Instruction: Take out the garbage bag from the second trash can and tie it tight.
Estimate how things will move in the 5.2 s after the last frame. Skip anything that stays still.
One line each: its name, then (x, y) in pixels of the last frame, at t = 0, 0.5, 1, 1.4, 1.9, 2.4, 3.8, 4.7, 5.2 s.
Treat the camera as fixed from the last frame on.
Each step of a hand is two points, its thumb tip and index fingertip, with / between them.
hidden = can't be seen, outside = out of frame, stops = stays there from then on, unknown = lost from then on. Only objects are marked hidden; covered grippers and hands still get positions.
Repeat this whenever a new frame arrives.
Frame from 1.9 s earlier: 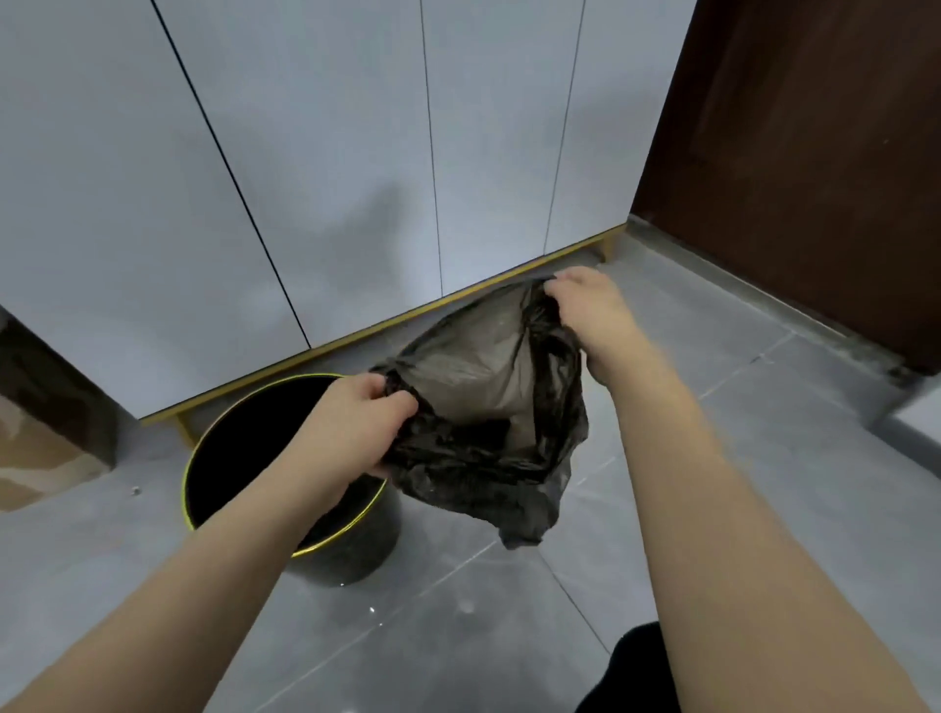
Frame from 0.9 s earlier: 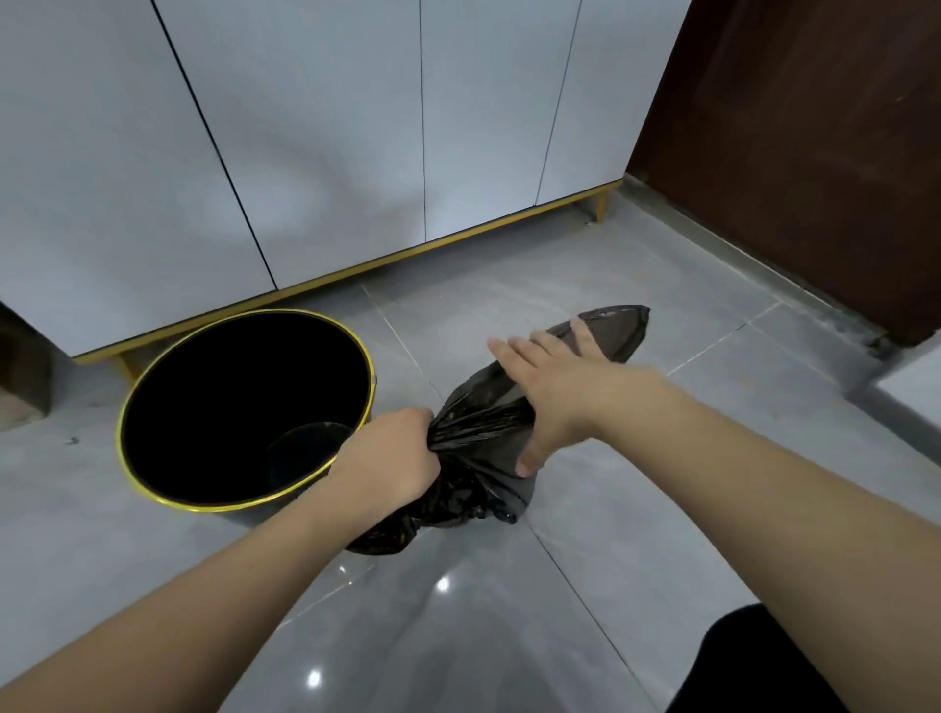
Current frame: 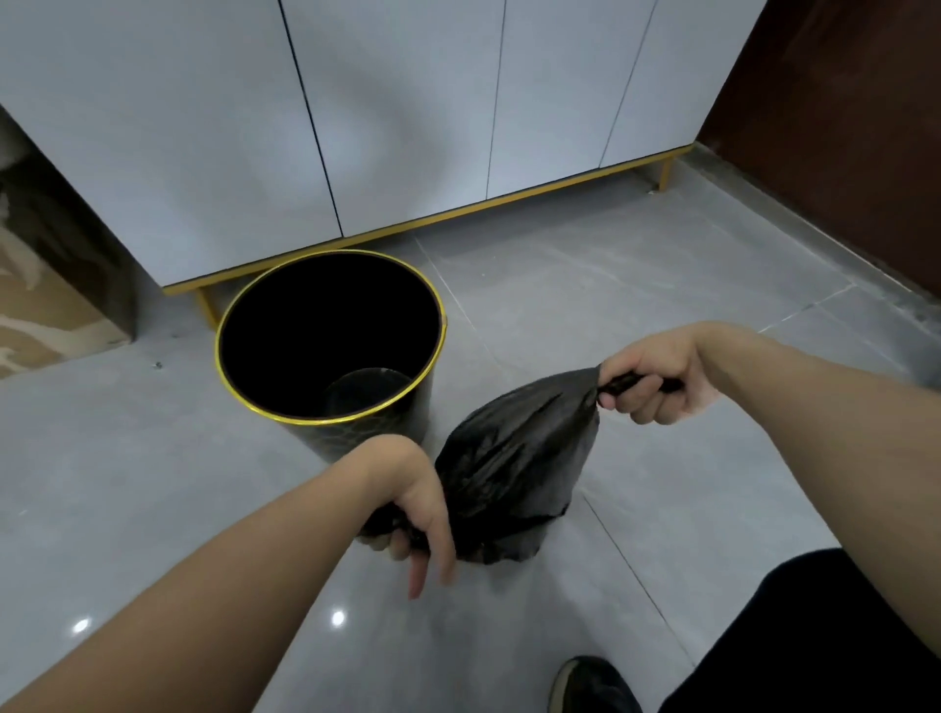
black garbage bag: (510, 468) (542, 405) (562, 399) (555, 394) (540, 423) (543, 421) (541, 448) stops
right hand: (591, 399)/(608, 410) (613, 312)/(615, 323) (644, 305)/(647, 298) (645, 306)/(652, 296) (544, 380)/(524, 368) (548, 407)/(540, 414) (545, 439)/(555, 431) (574, 397)/(564, 393) (575, 393)/(556, 386)

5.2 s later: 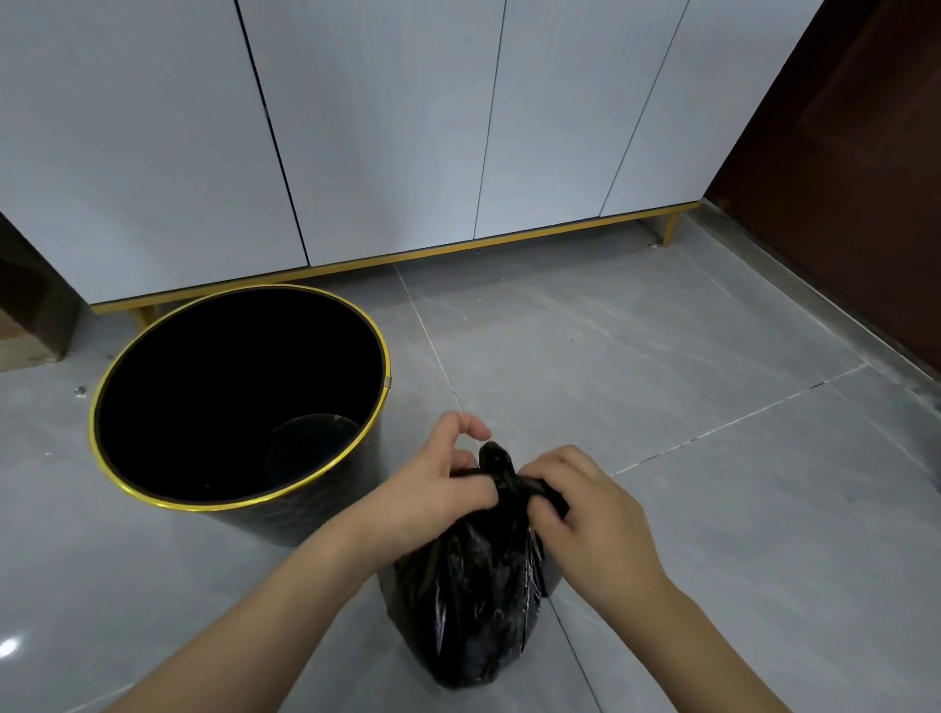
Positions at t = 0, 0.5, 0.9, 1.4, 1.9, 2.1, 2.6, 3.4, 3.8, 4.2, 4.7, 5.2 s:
black garbage bag: (473, 573) (500, 559) (496, 560) (491, 561) (487, 557) (485, 562) (479, 546) (497, 569) (491, 577) (497, 565) (505, 551) (514, 536)
left hand: (496, 493)/(498, 446) (464, 509)/(474, 500) (513, 500)/(509, 507) (490, 469)/(467, 512) (378, 464)/(399, 484) (449, 519)/(420, 515) (443, 535)/(417, 541) (447, 537)/(415, 549) (442, 484)/(439, 497) (441, 497)/(452, 502) (462, 488)/(486, 486) (472, 482)/(481, 490)
right hand: (532, 495)/(511, 482) (551, 538)/(548, 534) (551, 529)/(544, 526) (539, 497)/(514, 490) (568, 481)/(594, 512) (551, 539)/(575, 529) (549, 475)/(560, 492) (489, 553)/(477, 535) (455, 548)/(474, 555) (481, 558)/(501, 548) (495, 546)/(509, 540) (518, 535)/(521, 523)

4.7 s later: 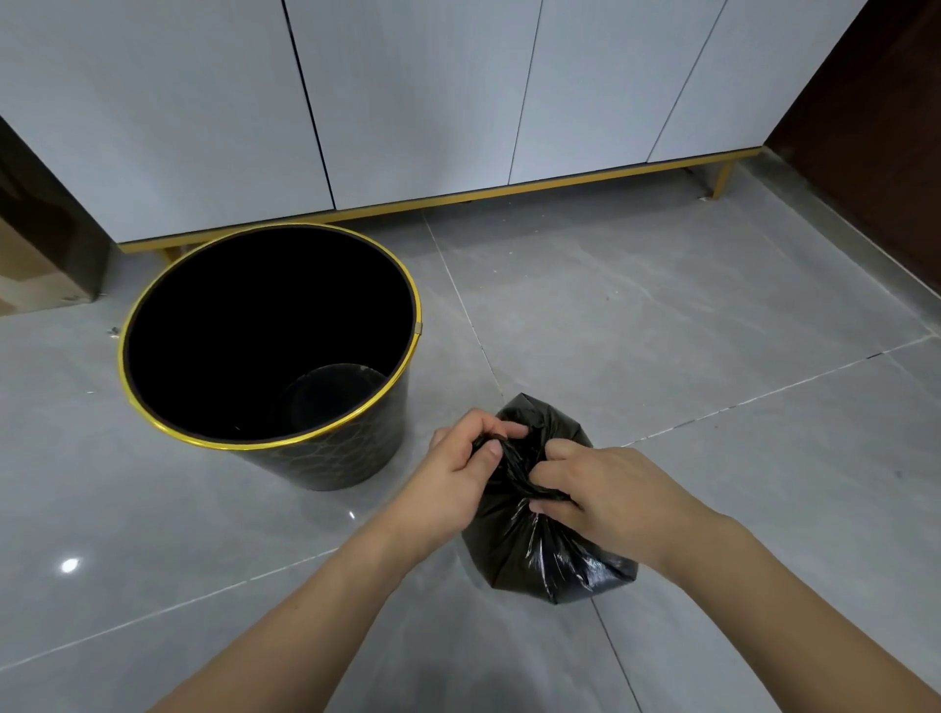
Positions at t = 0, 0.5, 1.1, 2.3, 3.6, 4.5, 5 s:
black garbage bag: (537, 507) (546, 493) (543, 502) (544, 511) (549, 517) (550, 506) (526, 489)
left hand: (494, 442)/(520, 440) (503, 436)/(513, 444) (530, 480)/(512, 424) (514, 457)/(499, 434) (508, 449)/(513, 462) (499, 452)/(493, 476) (447, 455)/(444, 478)
right hand: (526, 502)/(541, 496) (550, 491)/(553, 480) (552, 473)/(546, 469) (548, 476)/(535, 480) (565, 459)/(555, 472) (572, 443)/(563, 440) (582, 434)/(585, 424)

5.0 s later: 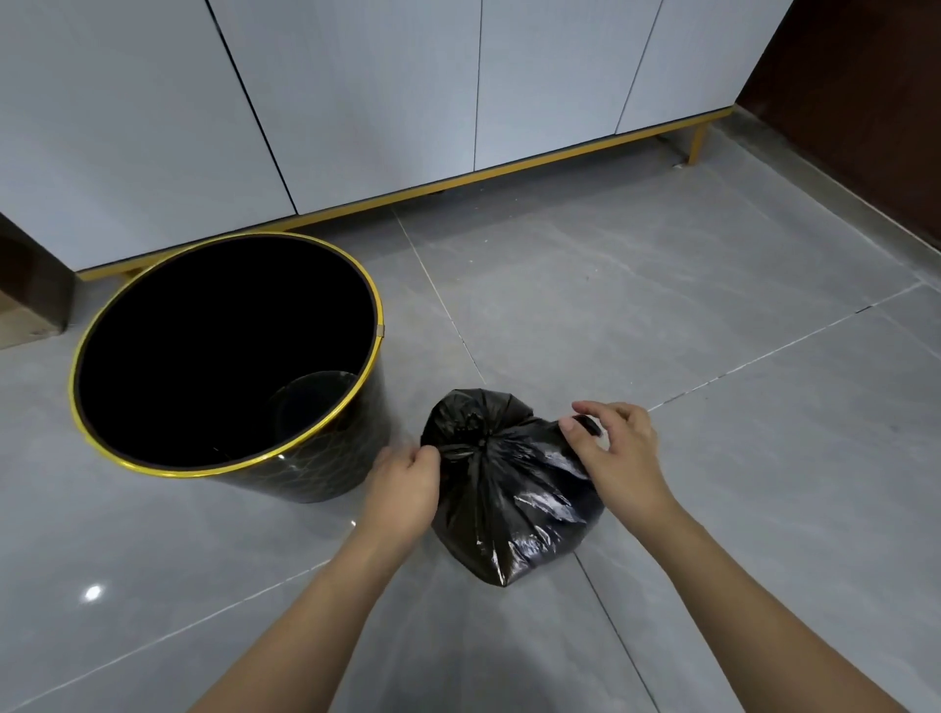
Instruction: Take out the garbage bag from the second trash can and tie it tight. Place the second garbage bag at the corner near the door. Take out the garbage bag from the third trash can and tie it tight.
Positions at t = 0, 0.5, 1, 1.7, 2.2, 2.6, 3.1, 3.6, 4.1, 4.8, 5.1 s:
black garbage bag: (510, 482) (516, 421) hidden hidden hidden hidden hidden hidden outside outside outside
left hand: (427, 456)/(425, 480) (448, 385)/(445, 387) unknown
right hand: (562, 421)/(566, 410) (571, 367)/(563, 370) unknown

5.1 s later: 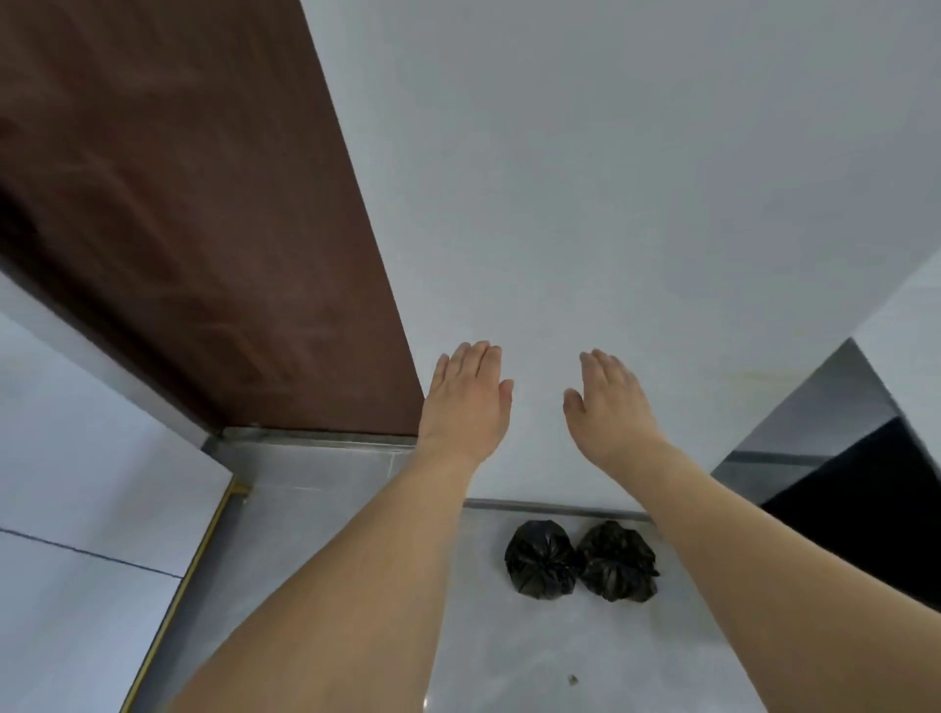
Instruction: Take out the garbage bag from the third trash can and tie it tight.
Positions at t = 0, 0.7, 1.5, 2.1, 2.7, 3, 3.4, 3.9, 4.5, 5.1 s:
left hand: (504, 378)/(491, 343) (198, 232)/(165, 147) unknown
right hand: (574, 387)/(591, 350) (379, 253)/(406, 159) unknown

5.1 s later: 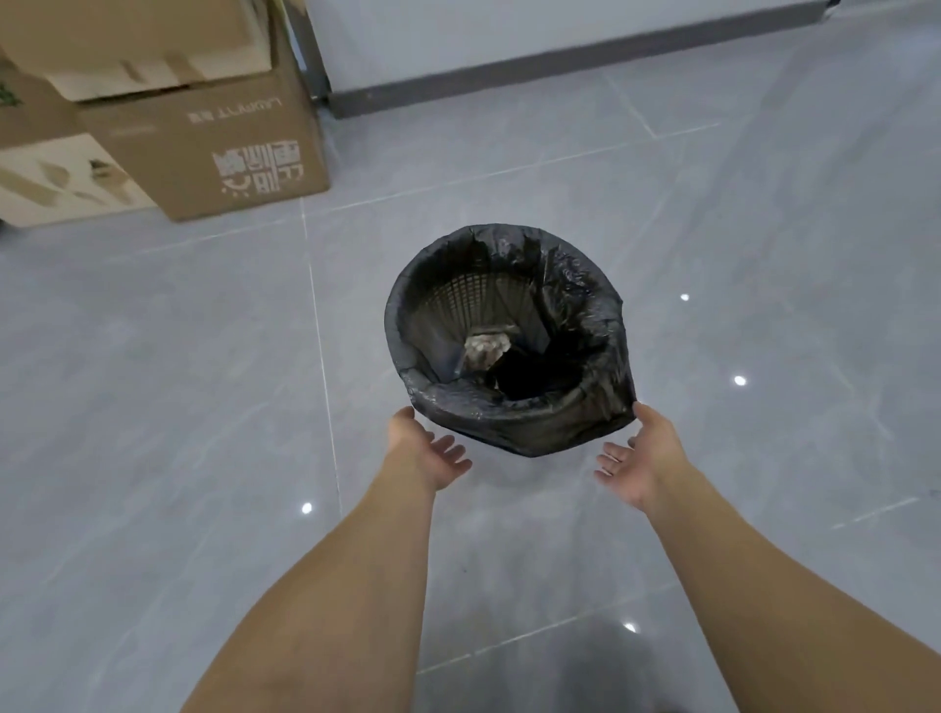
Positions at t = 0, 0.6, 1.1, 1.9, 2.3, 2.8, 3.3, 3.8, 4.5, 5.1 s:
black garbage bag: (509, 341) (510, 336) (505, 311) (607, 164) (782, 249) (386, 411) (232, 488) (196, 410) (27, 430) (199, 445)
left hand: (423, 405)/(444, 431) (412, 411)/(423, 407) (373, 263)/(377, 265) outside (775, 78)/(923, 105) (284, 495)/(279, 520) (34, 539)/(58, 540) (94, 410)/(157, 392) outside (199, 522)/(155, 447)
right hand: (623, 403)/(620, 437) (611, 409)/(600, 410) (639, 300)/(630, 293) outside outside (418, 140)/(353, 178) (175, 375)/(140, 402) (64, 254)/(6, 273) (37, 275)/outside (175, 314)/(152, 328)

